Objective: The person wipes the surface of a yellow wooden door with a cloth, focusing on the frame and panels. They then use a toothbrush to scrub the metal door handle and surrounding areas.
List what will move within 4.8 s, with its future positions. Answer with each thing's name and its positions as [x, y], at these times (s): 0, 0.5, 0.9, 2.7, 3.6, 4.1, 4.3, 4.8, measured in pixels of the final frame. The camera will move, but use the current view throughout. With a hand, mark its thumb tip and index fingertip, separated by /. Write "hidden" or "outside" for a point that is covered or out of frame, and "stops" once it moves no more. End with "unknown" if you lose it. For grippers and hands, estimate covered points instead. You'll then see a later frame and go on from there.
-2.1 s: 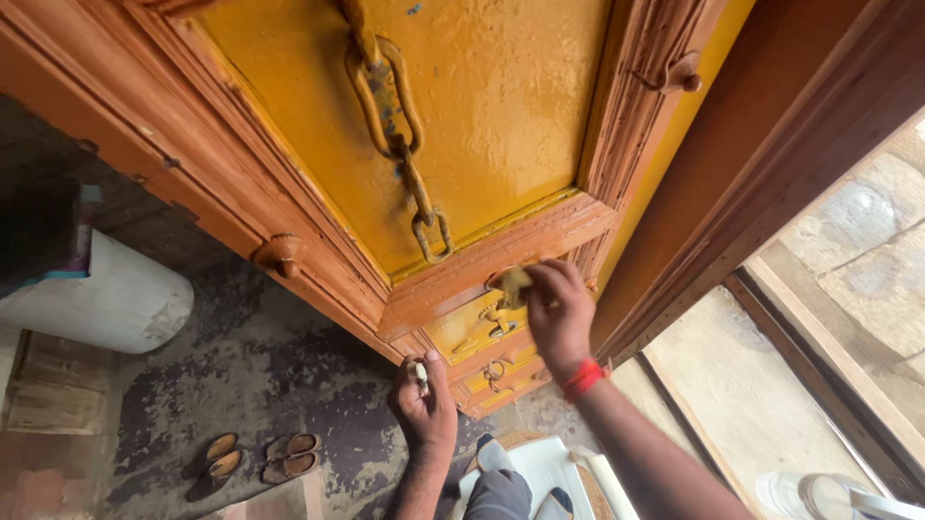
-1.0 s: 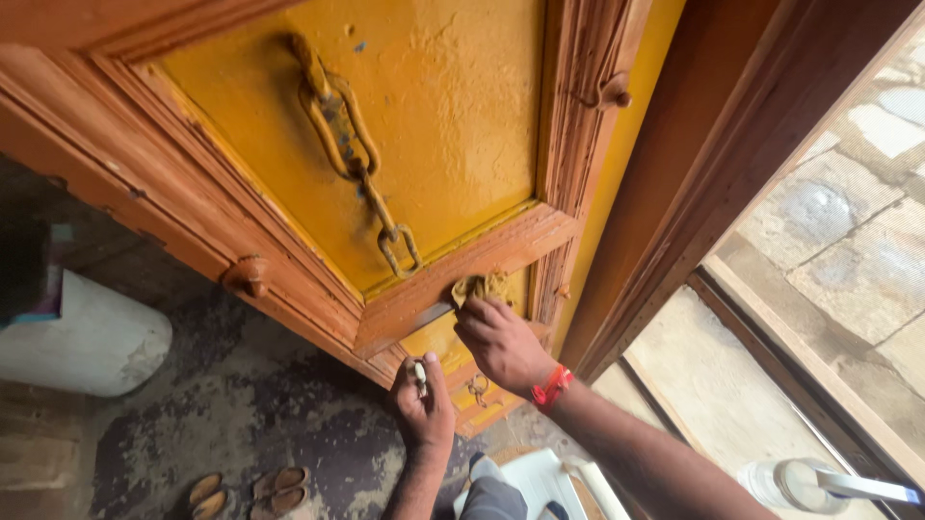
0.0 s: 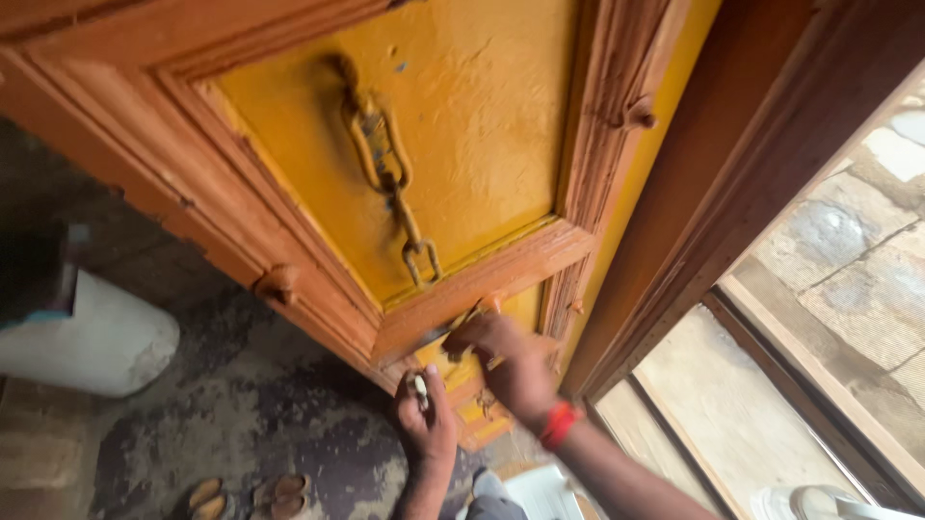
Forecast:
yellow cloth rag: [462, 338] [442, 302] [564, 245] [511, 273] [505, 268] [512, 254] [410, 303] [443, 293]
toothbrush: [421, 389] [419, 388] [430, 388] [380, 402] [400, 394] [403, 409] [399, 414] [404, 408]
left hand: [431, 369]/[434, 382] [430, 368]/[437, 382] [437, 367]/[444, 382] [392, 377]/[407, 384] [412, 369]/[424, 382] [413, 385]/[425, 393] stops
right hand: [483, 347]/[459, 337] [454, 318]/[443, 306] [562, 261]/[555, 245] [543, 272]/[538, 258] [500, 300]/[501, 276] [527, 285]/[511, 258] [438, 327]/[415, 307] [453, 319]/[439, 294]

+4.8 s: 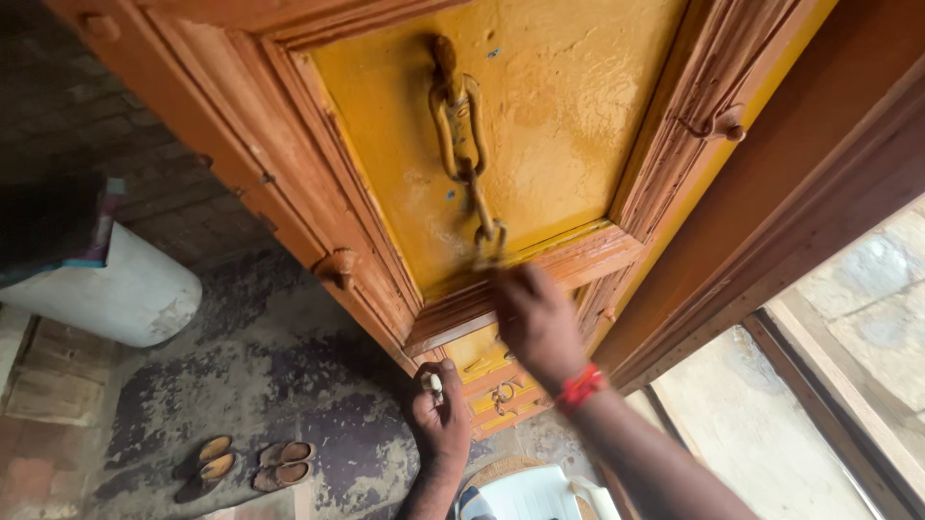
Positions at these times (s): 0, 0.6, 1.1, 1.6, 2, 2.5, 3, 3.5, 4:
yellow cloth rag: [491, 270] [571, 259] [568, 271] [570, 276] [613, 252] [461, 99] [453, 140] [445, 177] [453, 189]
toothbrush: [437, 386] [438, 373] [450, 359] [451, 354] [455, 358] [461, 301] [461, 305] [462, 303] [471, 325]
yellow door chain latch: [468, 170] [468, 170] [468, 170] [468, 170] [468, 170] [447, 204] [450, 210] [445, 200] [442, 175]
left hand: [448, 369]/[458, 380] [450, 350]/[454, 360] [465, 339]/[470, 353] [466, 336]/[468, 350] [470, 337]/[473, 350] [476, 282]/[469, 279] [480, 290]/[474, 297] [480, 289]/[475, 302] [486, 303]/[471, 318]
right hand: [499, 299]/[488, 270] [574, 283]/[572, 262] [578, 296]/[580, 284] [576, 293]/[578, 286] [603, 279]/[611, 263] [494, 176]/[462, 152] [472, 193]/[440, 167] [468, 222]/[442, 213] [477, 259]/[446, 237]

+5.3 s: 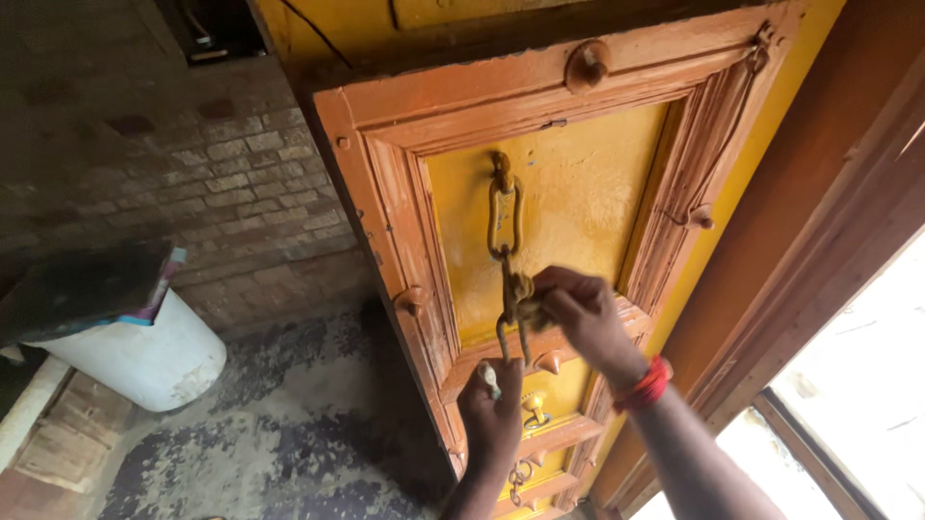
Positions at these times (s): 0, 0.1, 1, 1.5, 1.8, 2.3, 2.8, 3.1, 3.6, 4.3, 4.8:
yellow cloth rag: [530, 303] [538, 262] [558, 336] [542, 315] [476, 327] [404, 301] [747, 218] [684, 204] [633, 307] [586, 304] [544, 320]
toothbrush: [490, 380] [491, 381] [489, 385] [491, 380] [472, 380] [473, 366] [474, 351] stops
yellow door chain latch: [504, 257] [503, 258] [507, 259] [511, 255] [504, 252] [500, 256] [490, 244] [483, 247] [493, 251] stops
left hand: [517, 365]/[516, 374] [519, 365]/[515, 378] [521, 375]/[525, 387] [521, 371]/[527, 386] [485, 371]/[484, 384] [488, 347]/[455, 331] [502, 337]/[505, 350] [503, 336]/[508, 342] [504, 343]/[509, 346] stops
right hand: [543, 282]/[527, 283] [560, 263]/[541, 260] [561, 313]/[543, 319] [565, 325]/[552, 307] [491, 357]/[485, 331] [421, 358]/[405, 356] [766, 223]/[767, 202] [663, 245]/[656, 244] [619, 326]/[609, 311] [586, 329]/[578, 316] [536, 354]/[529, 334]

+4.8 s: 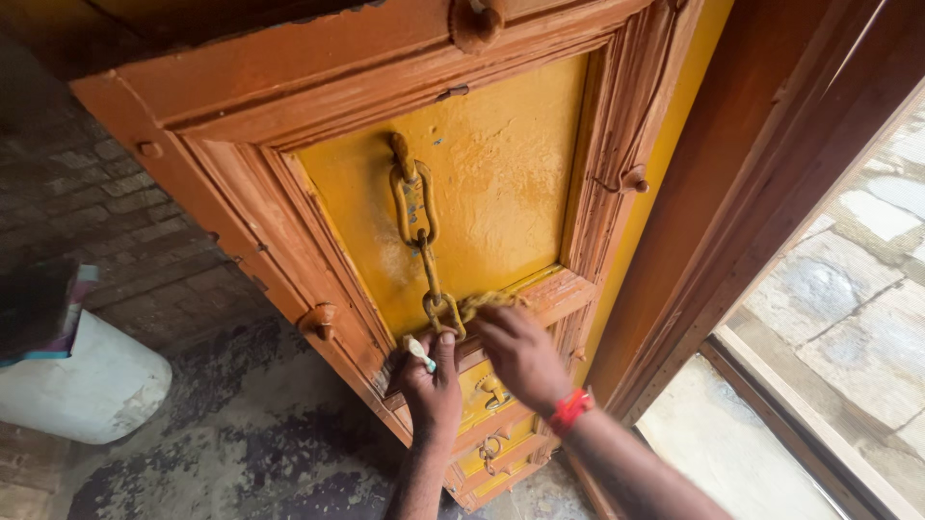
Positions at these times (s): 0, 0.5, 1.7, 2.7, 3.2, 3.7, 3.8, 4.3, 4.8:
yellow cloth rag: [488, 305] [486, 309] [487, 302] [562, 276] [449, 339] [506, 311] [468, 324] [550, 278] [400, 355]
toothbrush: [421, 354] [419, 355] [308, 406] [288, 370] [285, 371] [304, 367] [304, 366] [248, 329] [245, 315]
yellow door chain latch: [423, 241] [421, 244] [404, 225] stops
left hand: [447, 337]/[453, 340] [445, 340]/[449, 338] [311, 381]/[296, 374] [303, 360]/[296, 344] [299, 359]/[296, 348] [314, 362]/[300, 345] [319, 361]/[305, 344] [271, 338]/[246, 321] [271, 325]/[243, 325]
right hand: [485, 344]/[474, 323] [470, 345]/[458, 327] [471, 332]/[462, 318] [564, 297]/[555, 281] [469, 372]/[448, 361] [491, 344]/[491, 323] [469, 351]/[455, 338] [554, 294]/[549, 274] [414, 378]/[400, 353]

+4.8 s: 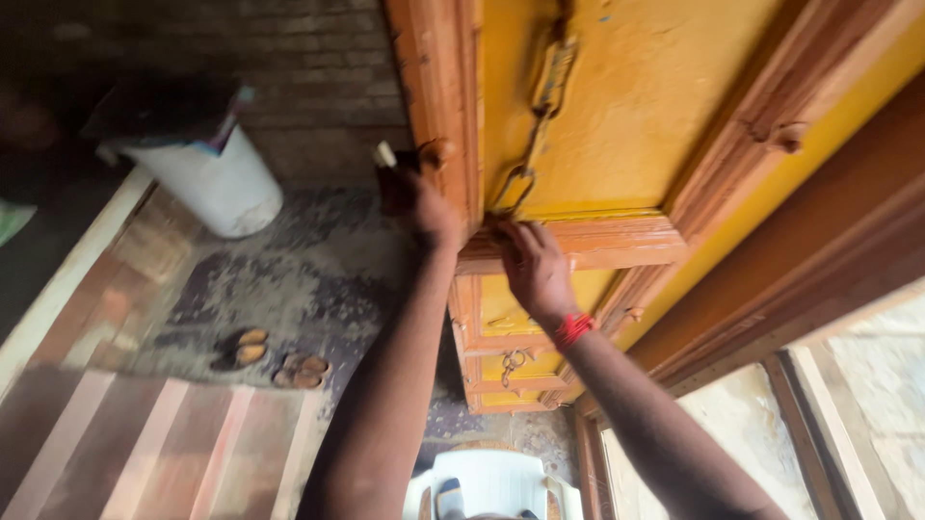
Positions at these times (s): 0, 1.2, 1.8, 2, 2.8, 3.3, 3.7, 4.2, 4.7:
yellow cloth rag: [502, 225] [602, 208] [647, 206] [565, 218] [552, 232] [626, 226] [678, 226] [739, 181] [781, 139]
toothbrush: [386, 155] [385, 148] [388, 153] [390, 151] [390, 157] [539, 250] [558, 261] [553, 256] [562, 256]
left hand: [403, 170]/[381, 163] [402, 166]/[383, 155] [402, 162]/[395, 147] [402, 161]/[388, 145] [406, 168]/[398, 153] [541, 248]/[528, 224] [546, 261]/[545, 223] [543, 265]/[539, 224] [557, 258]/[546, 217]
right hand: [505, 247]/[502, 223] [588, 240]/[595, 213] [639, 228]/[633, 213] [556, 245]/[548, 229] [550, 252]/[537, 241] [614, 246]/[606, 229] [677, 250]/[672, 232] [744, 208]/[747, 190] [792, 167]/[802, 148]

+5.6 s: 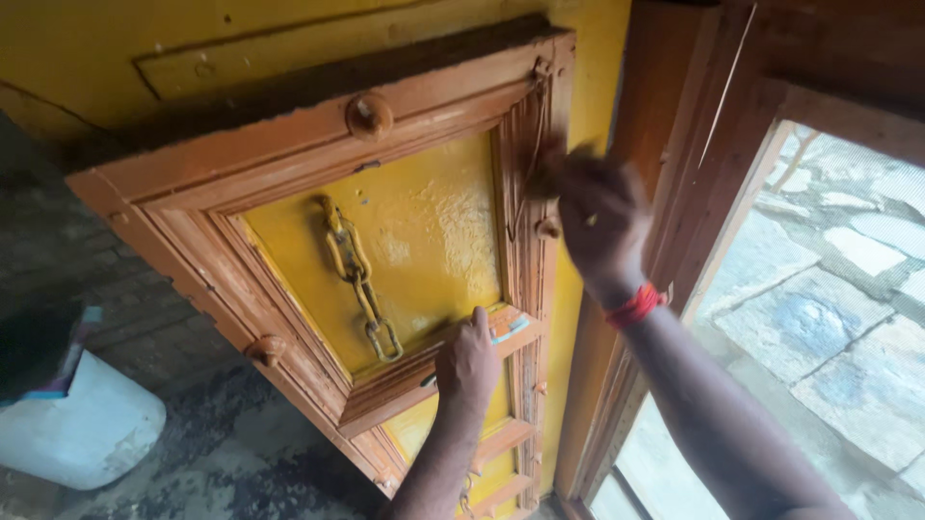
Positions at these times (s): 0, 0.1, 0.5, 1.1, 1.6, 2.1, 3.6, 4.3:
yellow cloth rag: [556, 173] [568, 119] [542, 193] [524, 111] [297, 91] [380, 89] [358, 164] [329, 324]
toothbrush: [502, 335] [502, 333] [507, 328] [499, 333] [489, 339] [495, 339] [484, 372] [406, 416]
left hand: [481, 332]/[477, 327] [480, 333]/[476, 326] [481, 327]/[476, 317] [475, 331]/[472, 314] [469, 344]/[470, 320] [471, 346]/[470, 313] [459, 383]/[462, 332] [407, 404]/[402, 387]
right hand: [562, 194]/[556, 178] [581, 141]/[574, 117] [557, 190]/[542, 180] [552, 117]/[541, 85] [314, 140]/[272, 104] [398, 105]/[379, 73] [356, 201]/[345, 184] [343, 359]/[327, 341]

